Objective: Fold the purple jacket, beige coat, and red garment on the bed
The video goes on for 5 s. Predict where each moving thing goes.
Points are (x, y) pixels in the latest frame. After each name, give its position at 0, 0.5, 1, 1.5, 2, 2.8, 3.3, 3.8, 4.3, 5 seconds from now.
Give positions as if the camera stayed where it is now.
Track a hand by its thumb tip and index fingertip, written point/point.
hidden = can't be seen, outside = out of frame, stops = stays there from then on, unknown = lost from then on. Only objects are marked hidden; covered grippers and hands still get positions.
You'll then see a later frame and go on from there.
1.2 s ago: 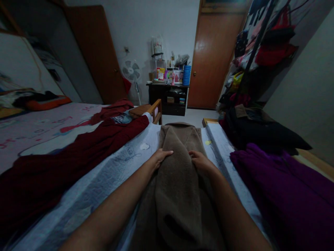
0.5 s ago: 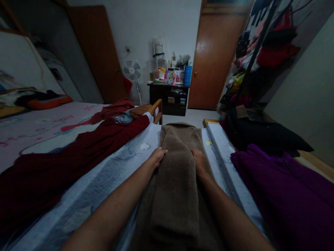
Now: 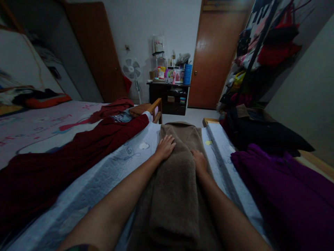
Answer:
beige fleece coat: (177, 187) (177, 184) (178, 184) (177, 182) (178, 176) (178, 175) (179, 181) (180, 191) (180, 189) (181, 193)
left hand: (174, 144)/(175, 139) (173, 147)/(174, 141) (175, 150)/(174, 141) (174, 147)/(173, 141) (178, 136)/(173, 131) (174, 139)/(176, 134) (173, 167)/(173, 157) (173, 167)/(173, 157) (173, 210)/(179, 186) (170, 233)/(180, 212)
right hand: (190, 154)/(189, 154) (191, 154)/(190, 155) (195, 150)/(192, 147) (176, 156)/(177, 147) (176, 156)/(177, 147) (176, 156)/(177, 147) (178, 157)/(177, 147) (174, 192)/(176, 173) (176, 214)/(179, 187) (187, 228)/(179, 209)

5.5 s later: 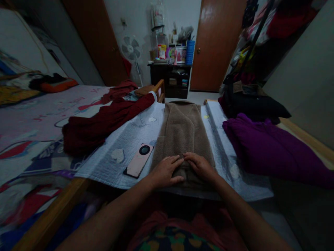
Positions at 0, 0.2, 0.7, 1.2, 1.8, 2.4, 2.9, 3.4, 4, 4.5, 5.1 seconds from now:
left hand: (183, 180)/(184, 160) (182, 179)/(183, 162) (185, 161)/(185, 151) (185, 163)/(187, 152) (184, 163)/(188, 152) (185, 162)/(188, 152) (185, 162)/(188, 152) (184, 164)/(187, 158) (181, 191)/(186, 163) (184, 182)/(186, 164) (173, 177)/(179, 164)
right hand: (189, 162)/(183, 160) (193, 165)/(185, 162) (189, 155)/(184, 149) (184, 142)/(185, 133) (189, 124)/(192, 119) (191, 140)/(194, 133) (192, 157)/(194, 144) (196, 166)/(188, 157) (188, 192)/(185, 161) (192, 185)/(185, 162) (189, 169)/(183, 165)

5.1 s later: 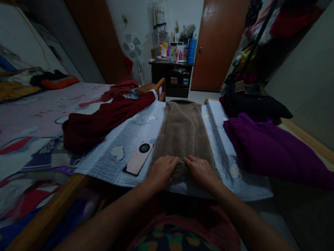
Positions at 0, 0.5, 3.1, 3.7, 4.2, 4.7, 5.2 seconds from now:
beige fleece coat: (183, 141) (184, 140) (186, 110) (184, 119) stops
left hand: (173, 176)/(179, 163) (173, 170)/(176, 167) (172, 109)/(173, 105) unknown
right hand: (188, 168)/(183, 163) (186, 167)/(180, 163) (189, 96)/(185, 95) (183, 104)/(182, 99) (201, 113)/(200, 115) (201, 112)/(198, 113) (198, 111)/(199, 109)

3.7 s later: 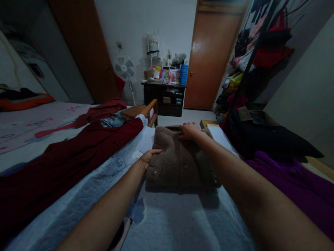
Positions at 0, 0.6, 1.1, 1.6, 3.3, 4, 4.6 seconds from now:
beige fleece coat: (182, 159) (183, 160) (182, 159) (182, 159) (181, 143) stops
right hand: (180, 138)/(179, 130) (207, 155)/(205, 155) (207, 153)/(202, 152) (203, 152)/(202, 147) (196, 134)/(195, 133) (196, 134)/(199, 130) (180, 139)/(178, 135)

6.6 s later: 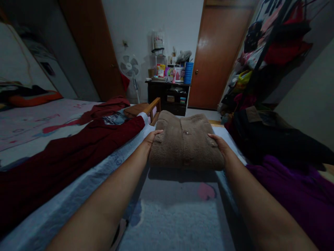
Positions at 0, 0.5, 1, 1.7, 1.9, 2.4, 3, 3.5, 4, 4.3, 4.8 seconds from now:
beige fleece coat: (184, 156) (186, 171) (189, 249) (187, 248) (187, 245) (187, 239) (186, 240) (186, 241) (185, 240) (186, 239) (187, 237)

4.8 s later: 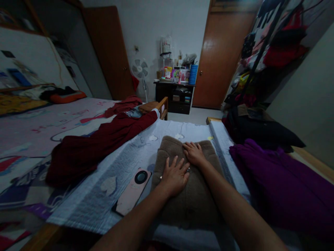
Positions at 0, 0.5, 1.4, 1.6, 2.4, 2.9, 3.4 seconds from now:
left hand: (189, 174)/(190, 164) (188, 173)/(188, 162) (183, 159)/(179, 149) (181, 159)/(178, 148) (180, 185)/(181, 170) (156, 172)/(153, 162) (164, 161)/(159, 156)
right hand: (185, 151)/(183, 145) (187, 152)/(185, 143) (192, 157)/(197, 149) (193, 156)/(197, 149) (184, 174)/(183, 164) (191, 179)/(189, 167) (213, 163)/(214, 159)

